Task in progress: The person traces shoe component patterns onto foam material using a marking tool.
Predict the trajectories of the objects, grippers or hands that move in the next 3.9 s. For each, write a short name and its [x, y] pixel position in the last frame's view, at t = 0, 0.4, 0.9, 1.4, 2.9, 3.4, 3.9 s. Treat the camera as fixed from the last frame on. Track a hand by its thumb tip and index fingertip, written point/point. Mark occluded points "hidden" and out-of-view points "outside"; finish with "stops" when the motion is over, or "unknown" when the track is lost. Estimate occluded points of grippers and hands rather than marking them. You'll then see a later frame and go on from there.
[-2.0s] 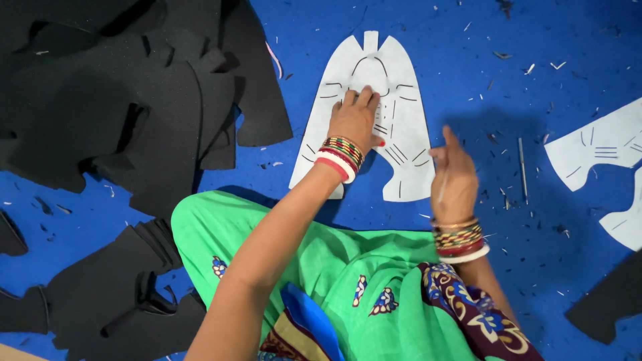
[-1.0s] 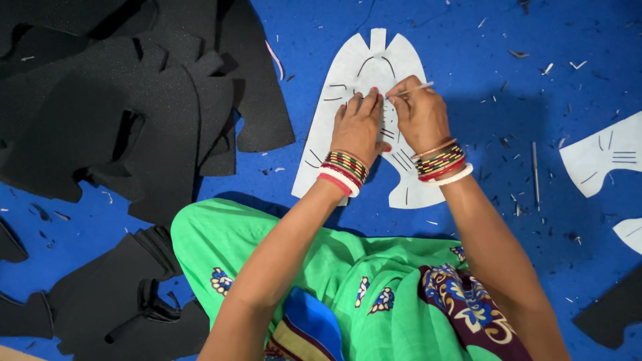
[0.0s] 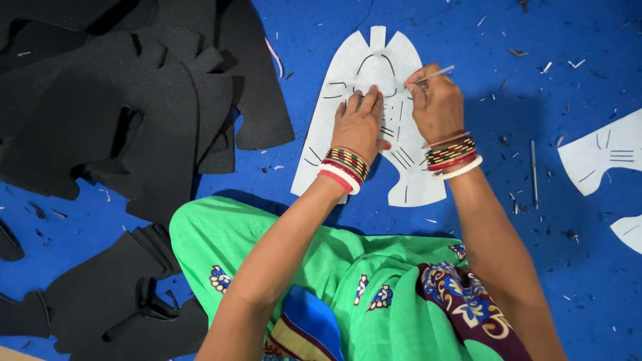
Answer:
thin silver marking pen: [429, 76] [450, 75] [410, 42] [410, 56] [415, 54] [403, 54] [381, 85]
left hand: [385, 147]/[379, 93] [386, 147]/[379, 92] [385, 147]/[377, 92] [385, 144]/[378, 93] [346, 175]/[325, 127] [341, 155]/[338, 127] [337, 144]/[350, 115]
right hand: [411, 85]/[415, 82] [428, 81]/[433, 78] [390, 53]/[393, 48] [387, 67]/[392, 64] [382, 65]/[388, 58] [373, 71]/[380, 64] [368, 87]/[367, 86]

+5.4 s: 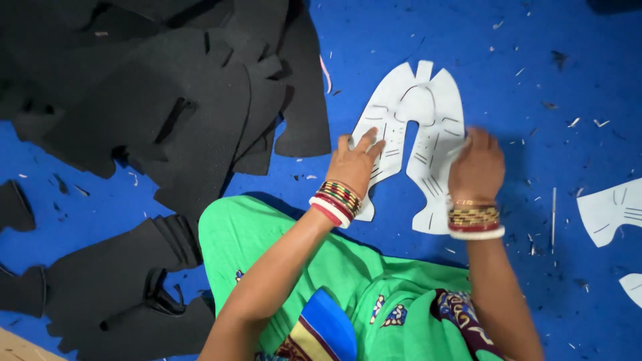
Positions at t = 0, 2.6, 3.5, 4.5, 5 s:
white shoe pattern stencil: [409, 140] hidden [412, 150] [416, 152] [418, 151]
thin silver marking pen: [464, 146] hidden [472, 185] [466, 182] [463, 180]
black foam shoe upper: [176, 105] [419, 156] hidden hidden hidden
left hand: [363, 164]/[381, 141] [401, 147]/[366, 106] [367, 162]/[360, 136] [365, 167]/[373, 126] [398, 156]/[430, 118]

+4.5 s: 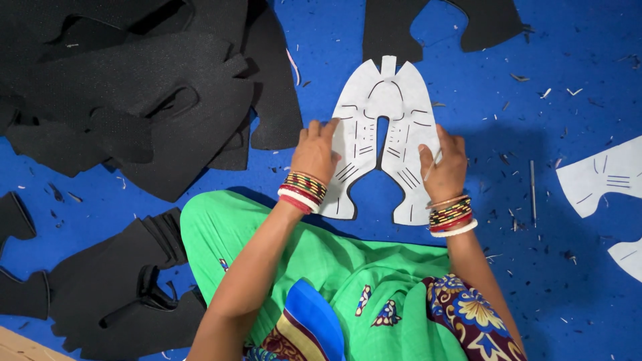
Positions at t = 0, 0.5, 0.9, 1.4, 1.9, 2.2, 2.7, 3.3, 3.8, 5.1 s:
thin silver marking pen: [433, 164] [431, 162] [431, 163] [437, 190] [434, 188] [455, 143] [424, 110] [419, 112] [419, 107] [427, 79]
left hand: [332, 157]/[336, 115] [365, 144]/[392, 104] [379, 148]/[385, 106] [385, 142]/[387, 109] [387, 154]/[388, 106] stops
right hand: [420, 147]/[437, 126] [420, 146]/[435, 125] [418, 146]/[434, 125] [422, 176]/[442, 153] [431, 174]/[445, 153] [432, 131]/[426, 124] [403, 117]/[406, 113] [408, 114]/[410, 114] [409, 110]/[410, 108] [403, 85]/[406, 84]

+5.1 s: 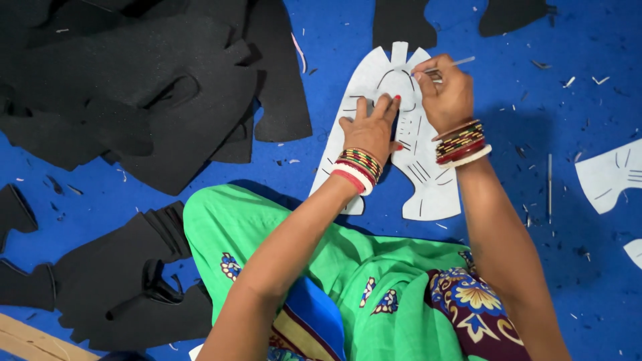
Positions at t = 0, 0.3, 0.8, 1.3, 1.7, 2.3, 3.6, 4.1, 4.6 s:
thin silver marking pen: [443, 66] [427, 63] [427, 66] [398, 72] [397, 75] [439, 81] [429, 85] [401, 95] [392, 86]
left hand: [399, 148]/[397, 96] [399, 147]/[396, 95] [395, 141]/[395, 98] [395, 137]/[396, 104] [393, 137]/[396, 107] [400, 147]/[397, 99] [349, 163]/[360, 142] [362, 152]/[375, 122] [359, 154]/[375, 121]
right hand: [417, 73]/[420, 71] [408, 68]/[409, 67] [403, 77]/[406, 74] [386, 79]/[387, 77] [384, 84]/[385, 81] [408, 82]/[412, 76] [399, 91]/[402, 87] [387, 100]/[385, 99] [383, 100]/[385, 98]

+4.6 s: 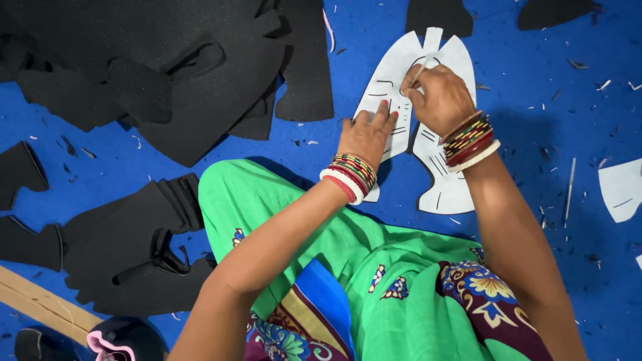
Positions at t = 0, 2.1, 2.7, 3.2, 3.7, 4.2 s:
white shoe pattern stencil: [413, 116] hidden hidden hidden outside [559, 108]
black foam shoe upper: [189, 60] [189, 60] outside [355, 44] [408, 117] [374, 117]
left hand: [375, 142]/[394, 110] outside [196, 35]/outside [290, 63]/[291, 41] [370, 92]/[360, 76] [356, 105]/[347, 75]

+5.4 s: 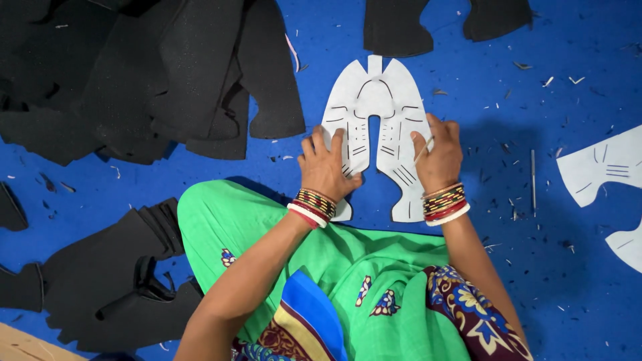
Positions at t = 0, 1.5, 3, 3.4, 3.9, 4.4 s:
thin silver marking pen: [425, 149] [419, 152] [427, 115] [411, 114] [412, 118] [431, 106]
left hand: [357, 177]/[340, 128] [386, 145]/[388, 109] [384, 157]/[385, 108] stops
right hand: [413, 135]/[428, 116] [407, 142]/[427, 113] [401, 118]/[401, 113] [397, 118]/[399, 115] [400, 119]/[401, 117] [412, 110]/[414, 108]

